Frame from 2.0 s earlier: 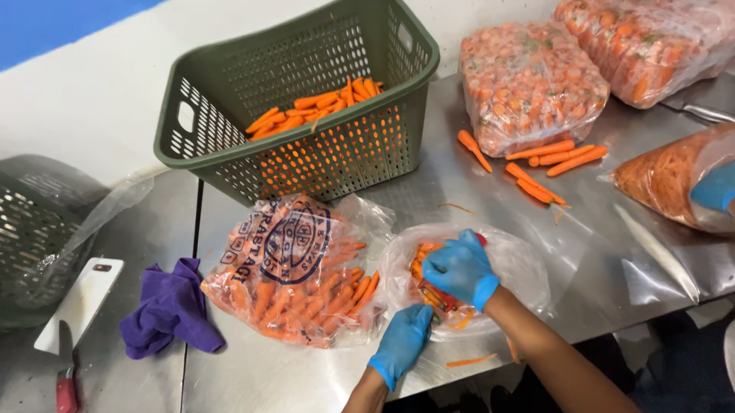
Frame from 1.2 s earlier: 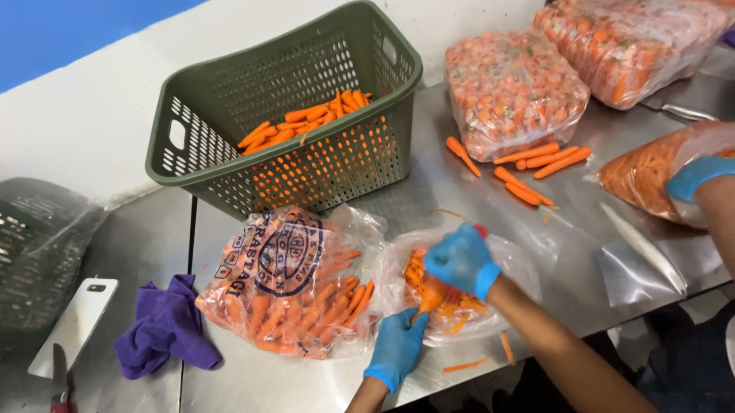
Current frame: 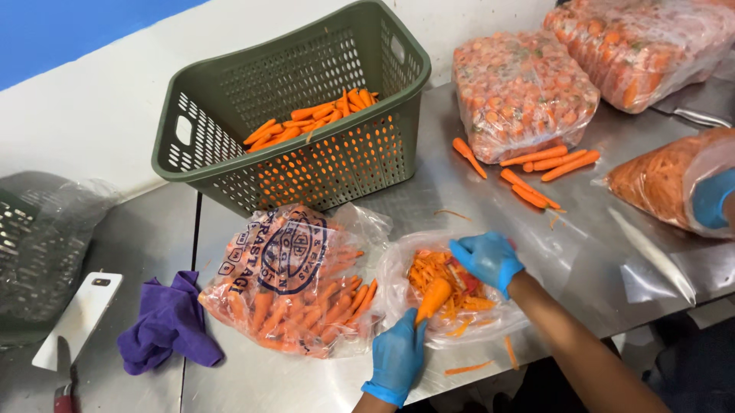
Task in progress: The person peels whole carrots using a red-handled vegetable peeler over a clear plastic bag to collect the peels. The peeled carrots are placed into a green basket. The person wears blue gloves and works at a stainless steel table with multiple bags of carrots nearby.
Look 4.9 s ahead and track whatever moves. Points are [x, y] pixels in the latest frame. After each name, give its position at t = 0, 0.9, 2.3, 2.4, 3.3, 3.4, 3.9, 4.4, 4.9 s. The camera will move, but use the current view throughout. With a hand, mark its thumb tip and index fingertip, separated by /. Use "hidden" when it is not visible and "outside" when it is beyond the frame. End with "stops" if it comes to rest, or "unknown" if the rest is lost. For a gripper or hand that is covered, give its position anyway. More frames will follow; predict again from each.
red vegetable peeler: [473, 275] [464, 276] [472, 271] [487, 267] [465, 292] [464, 286] [461, 290] [456, 295] [468, 273]
thick carrot: [432, 301] [432, 302] [433, 303] [434, 304] [433, 308] [430, 305] [429, 306] [433, 313] [423, 318]
left hand: [424, 327]/[417, 315] [429, 312]/[436, 313] [431, 326]/[417, 304] [431, 328]/[416, 305] [430, 314]/[437, 304] [433, 311]/[438, 303] [433, 313]/[432, 295] [428, 313]/[444, 311] [415, 314]/[439, 319]
right hand: [456, 251]/[461, 254] [444, 261]/[457, 268] [449, 264]/[459, 273] [459, 250]/[469, 260] [447, 259]/[460, 269] [441, 260]/[454, 275] [444, 257]/[458, 274] [442, 263]/[455, 277] [455, 247]/[455, 264]

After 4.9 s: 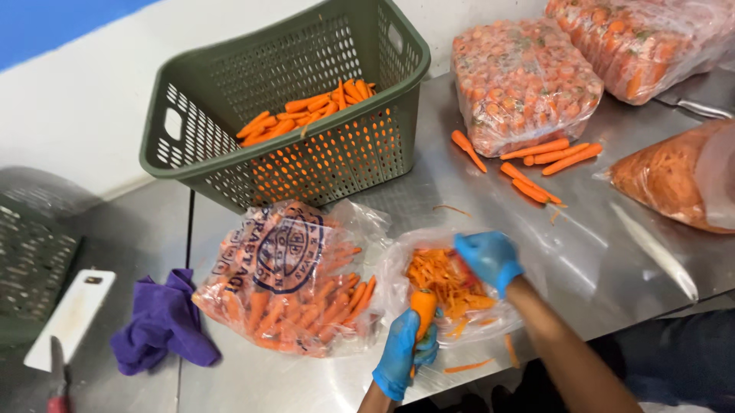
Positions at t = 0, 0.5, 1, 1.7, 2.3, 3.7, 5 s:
red vegetable peeler: [466, 268] [454, 286] [448, 283] [490, 250] [483, 273] [485, 284] [465, 274]
thick carrot: [421, 314] [424, 308] [419, 311] [278, 74] hidden hidden hidden
left hand: [414, 310]/[438, 315] [419, 301]/[435, 314] [405, 297]/[426, 325] [307, 78]/[320, 92] [317, 269]/[317, 261] [402, 309]/[418, 320] [412, 311]/[411, 309]
right hand: [454, 242]/[454, 259] [425, 265]/[447, 274] [430, 257]/[447, 270] [478, 257]/[493, 257] [477, 287]/[482, 267] [479, 310]/[480, 275] [442, 260]/[450, 267]

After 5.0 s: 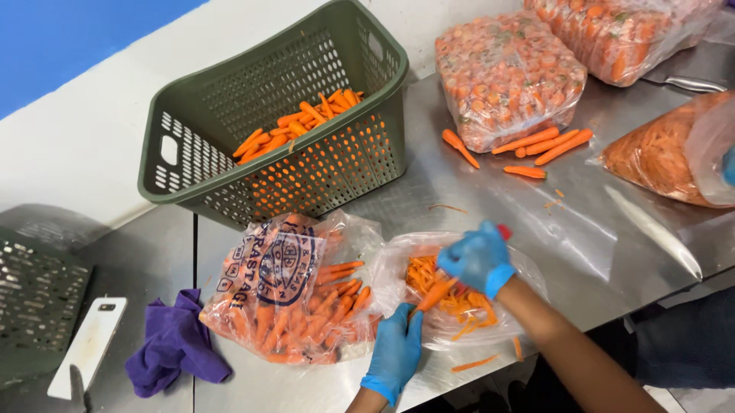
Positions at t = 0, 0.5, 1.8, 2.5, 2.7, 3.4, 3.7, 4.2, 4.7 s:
red vegetable peeler: [469, 271] [472, 265] [484, 258] [455, 287] [480, 265] [463, 281] [474, 264] [449, 292] [460, 296]
slender carrot: [434, 295] [430, 293] [429, 294] [430, 299] [436, 299] [432, 300] [429, 299] [430, 295] [419, 290]
left hand: [419, 313]/[418, 310] [417, 310]/[414, 303] [417, 316]/[411, 302] [410, 326]/[419, 307] [408, 333]/[421, 311] [410, 341]/[419, 319] [400, 333]/[408, 315] [437, 304]/[427, 286] [415, 294]/[413, 285]
right hand: [444, 259]/[454, 265] [454, 245]/[467, 257] [456, 248]/[465, 258] [444, 262]/[460, 270] [460, 248]/[474, 259] [446, 267]/[462, 274] [458, 246]/[471, 257] [428, 263]/[430, 271] [439, 268]/[445, 278]

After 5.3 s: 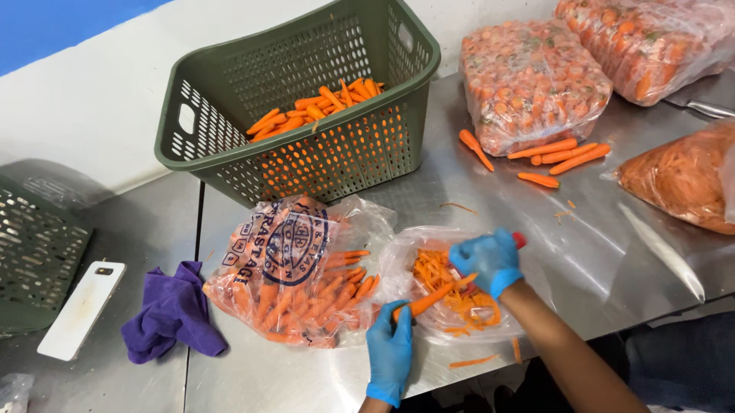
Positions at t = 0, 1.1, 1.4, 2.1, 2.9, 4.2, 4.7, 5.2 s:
red vegetable peeler: [478, 273] [485, 261] [469, 275] [461, 296] [459, 285] [483, 264] [505, 260] [497, 290]
slender carrot: [430, 299] [430, 298] [431, 297] [437, 313] [425, 305] [419, 295] [317, 128] hidden
left hand: [408, 311]/[408, 305] [420, 319]/[412, 307] [422, 320]/[418, 306] [428, 311]/[439, 325] [424, 317]/[420, 308] [409, 319]/[399, 296] [328, 124]/[310, 111] [398, 279]/[387, 277]
right hand: [454, 254]/[467, 265] [465, 243]/[473, 253] [449, 263]/[455, 273] [443, 264]/[464, 275] [442, 265]/[454, 272] [470, 237]/[480, 251] [505, 235]/[514, 247] [481, 311]/[495, 284]

